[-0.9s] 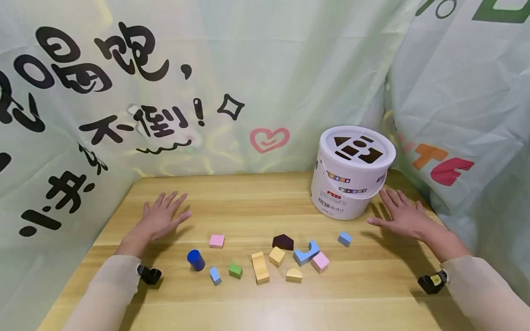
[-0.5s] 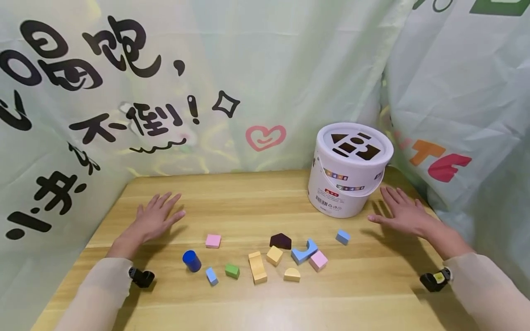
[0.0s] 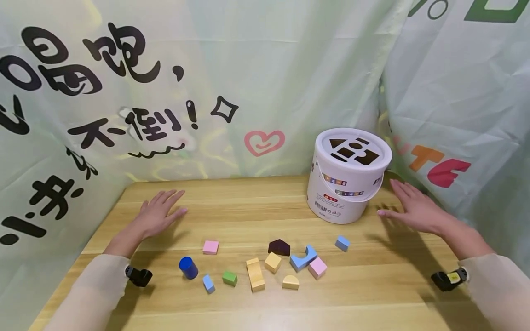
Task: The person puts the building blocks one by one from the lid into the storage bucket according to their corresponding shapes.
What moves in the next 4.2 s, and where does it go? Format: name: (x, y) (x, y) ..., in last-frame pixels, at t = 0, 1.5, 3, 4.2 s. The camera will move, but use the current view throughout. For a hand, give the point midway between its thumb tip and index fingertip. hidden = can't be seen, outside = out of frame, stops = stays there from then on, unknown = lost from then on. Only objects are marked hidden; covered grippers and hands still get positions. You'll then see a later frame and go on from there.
white shape-sorter bucket: (346, 177) (346, 178) (329, 183) (291, 192)
left hand: (187, 201) (277, 150) (312, 153) (272, 159)
right hand: (392, 195) (384, 150) (368, 157) (321, 159)

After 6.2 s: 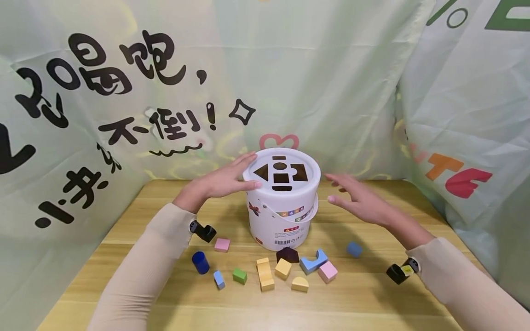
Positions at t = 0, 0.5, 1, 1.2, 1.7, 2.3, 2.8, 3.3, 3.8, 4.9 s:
small light blue rectangular block: (354, 249) (354, 249) (354, 249) (353, 248) (355, 248) (351, 219) (341, 191) (324, 162) (293, 153) (279, 155)
right hand: (331, 187) (349, 223) (358, 240) (358, 244) (358, 249) (355, 222) (346, 190) (328, 160) (297, 150) (283, 153)

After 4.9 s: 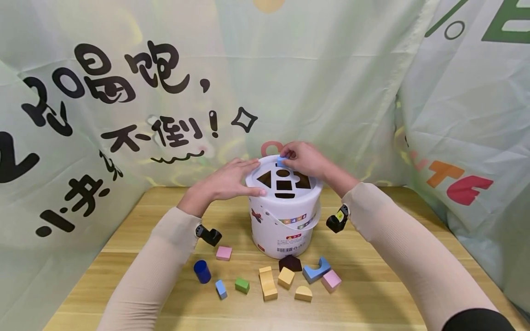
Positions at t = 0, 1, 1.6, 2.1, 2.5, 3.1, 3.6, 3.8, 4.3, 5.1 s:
pink cube block: (331, 280) (331, 280) (331, 280) (331, 280) (331, 280) (331, 280) (331, 280) (331, 280) (331, 279) (331, 232)
right hand: (285, 160) (305, 157) (325, 168) (335, 192) (339, 218) (341, 257) (338, 278) (336, 280) (333, 282) (334, 233)

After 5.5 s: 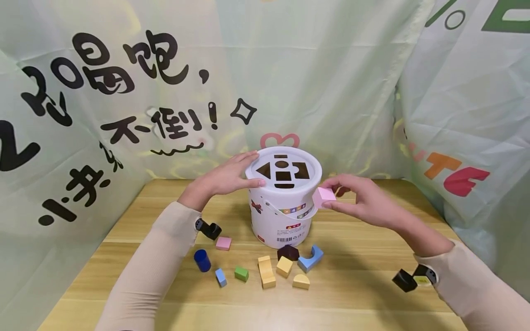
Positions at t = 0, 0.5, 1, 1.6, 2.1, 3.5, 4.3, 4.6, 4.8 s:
pink cube block: (324, 198) (306, 173) (290, 167) (283, 171) (284, 173) hidden hidden hidden hidden
right hand: (327, 200) (308, 174) (291, 167) (284, 171) (285, 173) (322, 187) (327, 231) (325, 240) (322, 245)

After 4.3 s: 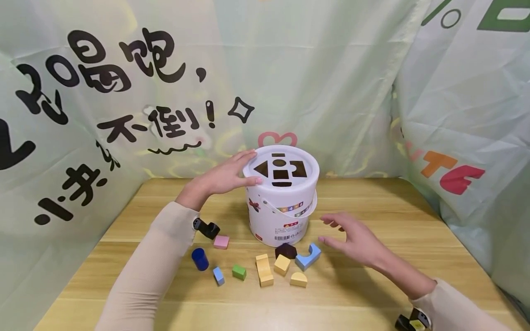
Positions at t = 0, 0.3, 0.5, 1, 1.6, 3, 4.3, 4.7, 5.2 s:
light blue arch block: (309, 258) (309, 258) (309, 258) (307, 256) (314, 252) (338, 174) (299, 163) stops
right hand: (325, 229) (322, 238) (319, 244) (310, 252) (315, 250) (342, 175) (304, 162) (304, 164) (303, 166)

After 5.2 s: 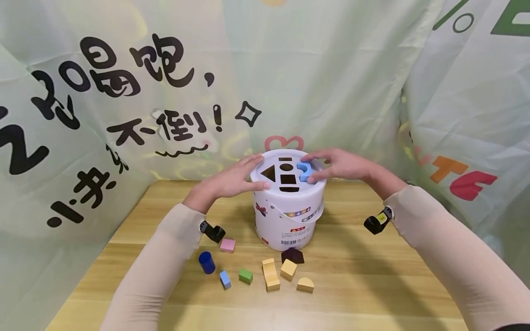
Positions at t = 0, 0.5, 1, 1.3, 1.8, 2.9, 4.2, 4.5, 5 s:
yellow semicircle block: (306, 285) (306, 285) (306, 285) (306, 285) (306, 285) (306, 285) (308, 289) (306, 285) (308, 266)
right hand: (310, 171) (313, 169) (334, 176) (338, 195) (334, 224) (316, 279) (312, 294) (312, 289) (314, 270)

